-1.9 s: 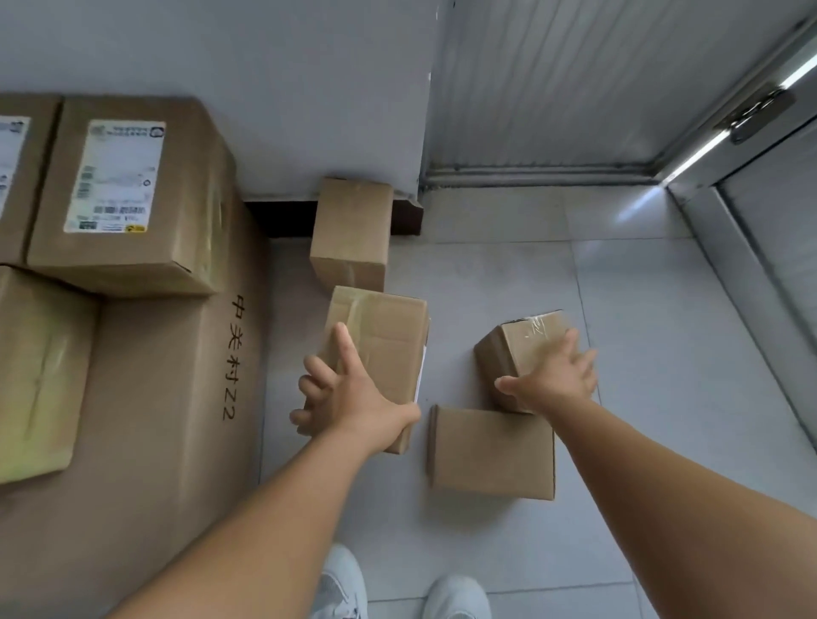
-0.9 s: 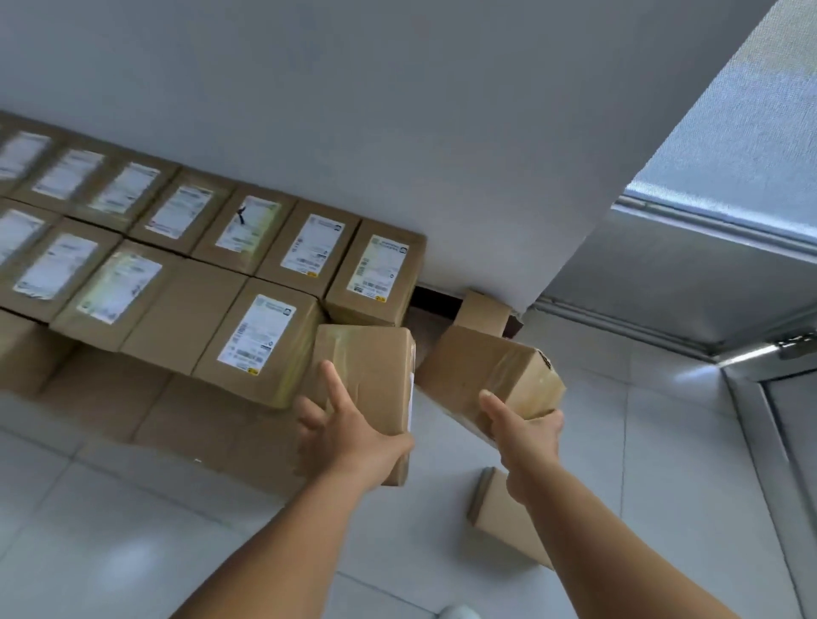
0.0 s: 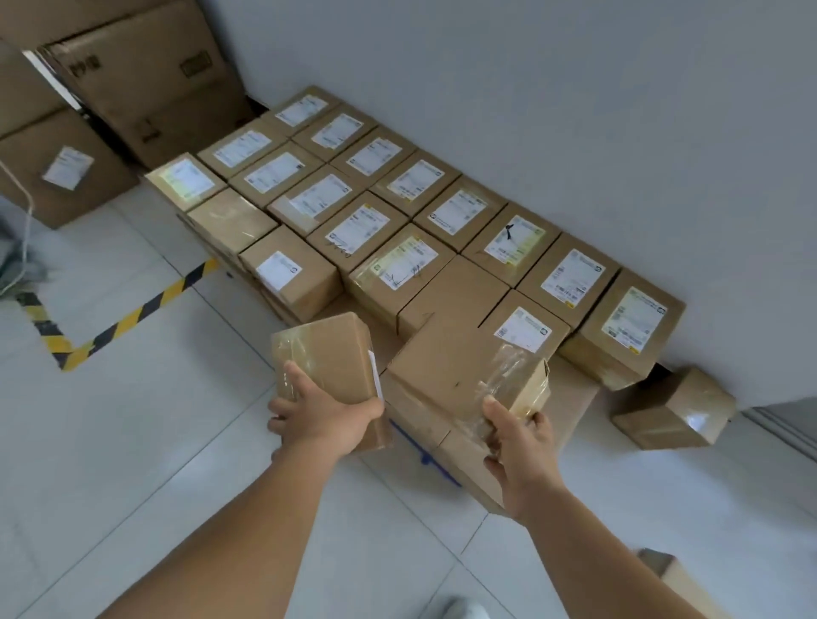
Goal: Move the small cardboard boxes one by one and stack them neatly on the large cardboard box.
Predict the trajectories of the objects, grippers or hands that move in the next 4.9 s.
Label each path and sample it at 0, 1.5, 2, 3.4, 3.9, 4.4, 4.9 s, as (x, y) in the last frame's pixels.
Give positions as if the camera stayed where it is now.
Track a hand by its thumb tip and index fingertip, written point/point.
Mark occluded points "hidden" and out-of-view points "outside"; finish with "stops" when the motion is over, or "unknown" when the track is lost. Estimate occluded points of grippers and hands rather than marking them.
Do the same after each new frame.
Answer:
small cardboard box with yellowish tape: (332, 373) (341, 309) stops
small cardboard box with clear-taped end: (470, 375) (417, 372) (409, 373) stops
small cardboard box with white shipping label: (674, 410) (674, 410) (674, 410) (674, 410) (704, 407) (725, 425) (588, 418)
left hand: (382, 405)/(284, 361) (362, 345)/(343, 330) (463, 379)/(438, 335) (735, 441)/(693, 381) (739, 437)/(683, 377) (762, 479)/(675, 425) (622, 482)/(565, 442)
right hand: (483, 402)/(504, 399) (424, 412)/(430, 391) (519, 415)/(553, 427) (760, 489)/(755, 475) (759, 472)/(749, 480) (766, 467)/(761, 450) (616, 474)/(622, 439)

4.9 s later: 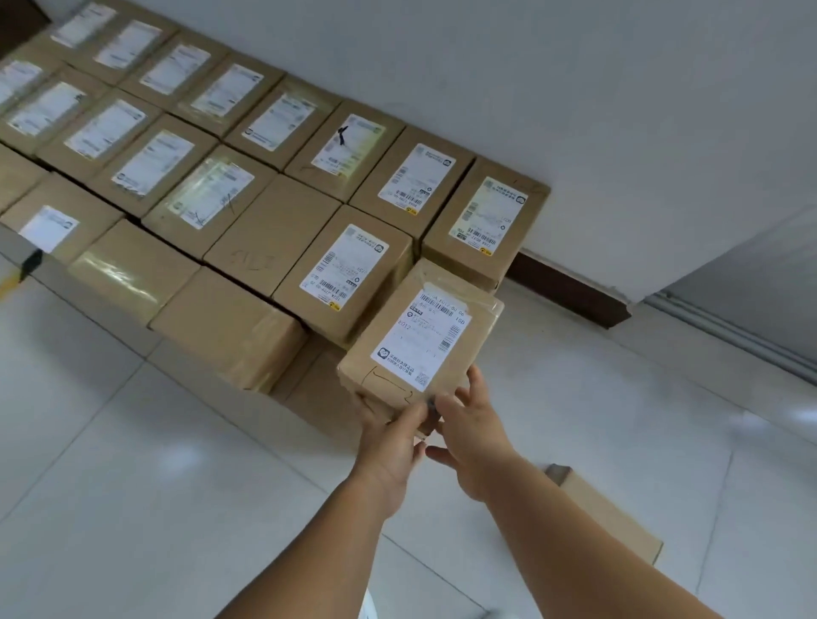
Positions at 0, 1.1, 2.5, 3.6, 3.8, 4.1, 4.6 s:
small cardboard box with white shipping label: (420, 340) (419, 310) stops
small cardboard box marked 2616: (605, 514) (605, 514) (435, 494) (324, 391) stops
left hand: (441, 407)/(392, 372) (567, 501)/(538, 467) (345, 401)/(356, 427) (306, 421)/(270, 401) (323, 420)/(280, 404) (411, 388)/(349, 332) (459, 347)/(435, 293)
right hand: (435, 399)/(446, 356) (608, 535)/(646, 539) (567, 454)/(514, 490) (376, 431)/(411, 415) (416, 404)/(439, 393) (452, 360)/(469, 351) (503, 272)/(511, 267)

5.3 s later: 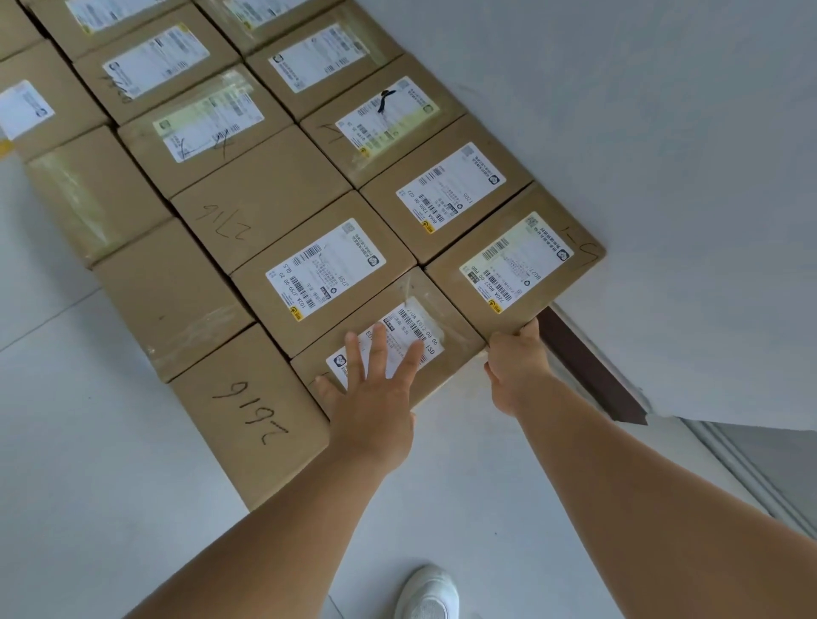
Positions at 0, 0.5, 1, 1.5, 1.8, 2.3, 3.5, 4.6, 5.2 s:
small cardboard box marked 2616: (251, 413) (253, 404) (247, 409) (221, 432) stops
left hand: (409, 402)/(418, 334) (293, 431)/(210, 404) (245, 470)/(200, 422) outside unknown
right hand: (502, 346)/(508, 302) (391, 395)/(388, 404) (339, 429)/(342, 432) outside/(50, 317) unknown

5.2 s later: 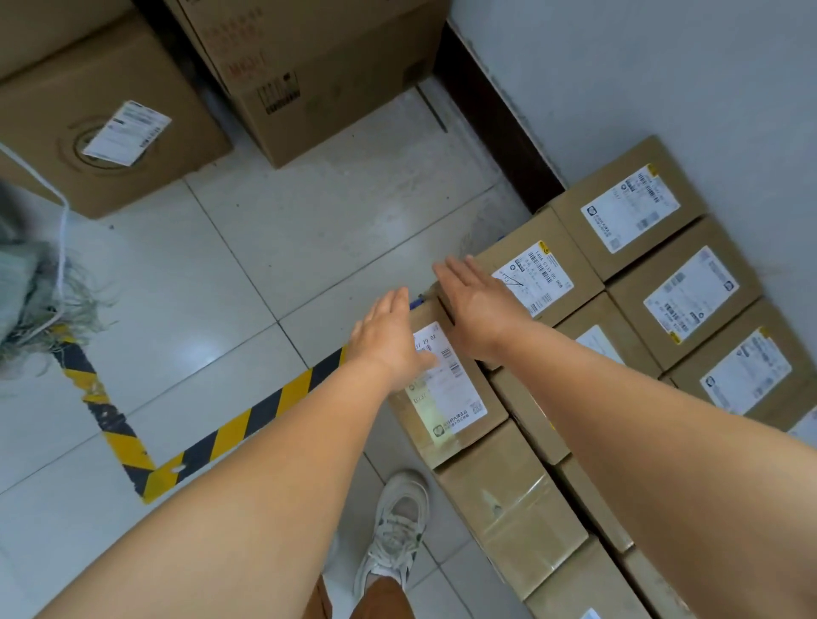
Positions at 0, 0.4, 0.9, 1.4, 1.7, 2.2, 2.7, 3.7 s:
left hand: (436, 353)/(399, 276) (455, 336)/(441, 289) (533, 259)/(503, 200) (551, 229)/(550, 209) (548, 228)/(550, 225) (562, 281)/(532, 217) (487, 541)/(428, 474) (524, 568)/(490, 555)
right hand: (458, 317)/(438, 254) (464, 315)/(449, 260) (552, 266)/(545, 198) (570, 226)/(568, 178) (570, 229)/(569, 184) (600, 285)/(646, 248) (542, 599)/(547, 599) outside

